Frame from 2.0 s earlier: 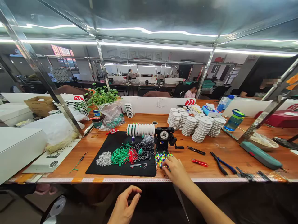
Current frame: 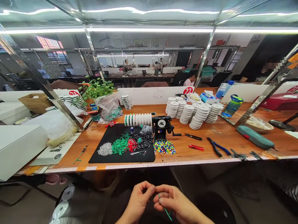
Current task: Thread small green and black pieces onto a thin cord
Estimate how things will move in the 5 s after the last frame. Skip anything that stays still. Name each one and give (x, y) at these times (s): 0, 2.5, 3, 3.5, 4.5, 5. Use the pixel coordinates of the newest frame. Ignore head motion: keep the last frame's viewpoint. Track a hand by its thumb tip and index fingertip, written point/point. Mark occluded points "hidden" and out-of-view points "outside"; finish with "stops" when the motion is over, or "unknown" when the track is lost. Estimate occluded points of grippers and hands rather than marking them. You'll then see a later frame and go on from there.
small silver metal piece: hidden hidden hidden (134, 169) (150, 173) (150, 176)
left hand: (157, 185)/(154, 196) (104, 160)/(104, 162) (109, 157)/(111, 160) (135, 168)/(136, 170) (150, 176)/(150, 173) (152, 175)/(149, 175)

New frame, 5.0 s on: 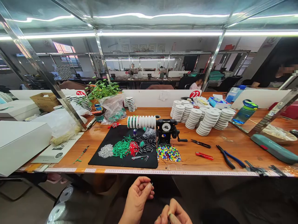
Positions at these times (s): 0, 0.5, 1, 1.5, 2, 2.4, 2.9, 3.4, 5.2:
thin cord with green and black pieces: hidden (173, 218) outside (162, 204) (160, 203) hidden hidden hidden hidden
left hand: (154, 184)/(151, 182) (155, 184)/(150, 182) (151, 183)/(148, 183) (162, 203)/(161, 205) (160, 203)/(158, 206) (161, 202)/(163, 204) (159, 199)/(162, 196) (160, 198)/(157, 205) (161, 196)/(155, 197)

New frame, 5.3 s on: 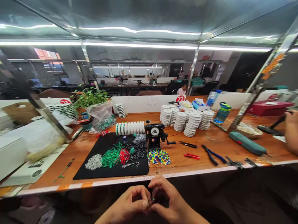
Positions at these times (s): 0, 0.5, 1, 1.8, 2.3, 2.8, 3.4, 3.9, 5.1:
thin cord with green and black pieces: (151, 200) (148, 207) (149, 199) (144, 196) (141, 194) (142, 201) (151, 181) (153, 176) (149, 176)
left hand: (150, 206)/(145, 208) (147, 207)/(145, 210) (149, 199)/(146, 203) (148, 215)/(144, 222) (142, 205)/(138, 208) (140, 209)/(135, 211) (147, 187)/(143, 188) (150, 176)/(145, 179) (148, 178)/(144, 180)
right hand: (153, 208)/(149, 191) (149, 205)/(149, 208) (150, 196)/(151, 201) (145, 218)/(144, 218) (143, 170)/(143, 171) (145, 159)/(146, 162) (160, 176)/(154, 172) (146, 192)/(144, 196) (153, 176)/(149, 175)

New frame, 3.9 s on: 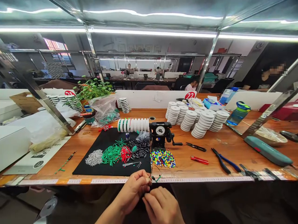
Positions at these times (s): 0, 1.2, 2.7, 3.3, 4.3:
thin cord with green and black pieces: (156, 180) (151, 179) (143, 178) (145, 183) (145, 178)
left hand: (152, 180)/(146, 181) (150, 182)/(146, 183) (143, 180)/(139, 180) (140, 179)/(142, 182) (147, 178)/(141, 180)
right hand: (147, 196)/(145, 200) (155, 178)/(151, 176) (149, 174)/(145, 167) (148, 176)/(143, 177) (145, 183)/(141, 186)

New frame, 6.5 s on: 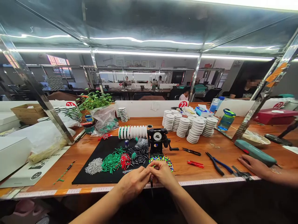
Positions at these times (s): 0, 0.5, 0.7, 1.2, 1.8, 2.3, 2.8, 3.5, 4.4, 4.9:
left hand: (147, 177)/(153, 180) (152, 183)/(148, 188) (149, 185)/(148, 189) (145, 179)/(149, 183) (147, 186)/(148, 189) (143, 180)/(147, 185) (149, 184)/(145, 190) (146, 184)/(150, 189) (148, 186)/(146, 190) (149, 187)/(149, 191)
right hand: (146, 164)/(147, 171) (149, 190)/(148, 194) (153, 191)/(147, 191) (144, 168)/(145, 173) (152, 191)/(146, 191) (144, 169)/(145, 174) (151, 176)/(151, 181) (151, 178)/(149, 183) (147, 190)/(145, 197) (152, 187)/(149, 188)

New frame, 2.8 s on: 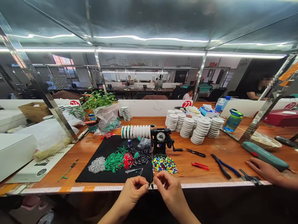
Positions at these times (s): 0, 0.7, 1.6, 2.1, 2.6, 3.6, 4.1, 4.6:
left hand: (151, 185)/(148, 191) (148, 185)/(153, 190) (151, 187)/(148, 191) (152, 188)/(151, 192) (151, 190)/(152, 192) (153, 191)/(154, 190) (152, 190)/(153, 189) (151, 188)/(151, 191)
right hand: (153, 177)/(153, 182) (153, 178)/(151, 184) (150, 191)/(147, 197) (154, 188)/(151, 189) (153, 190)/(152, 196) (152, 191)/(153, 197) (150, 188)/(153, 196) (151, 188)/(150, 193)

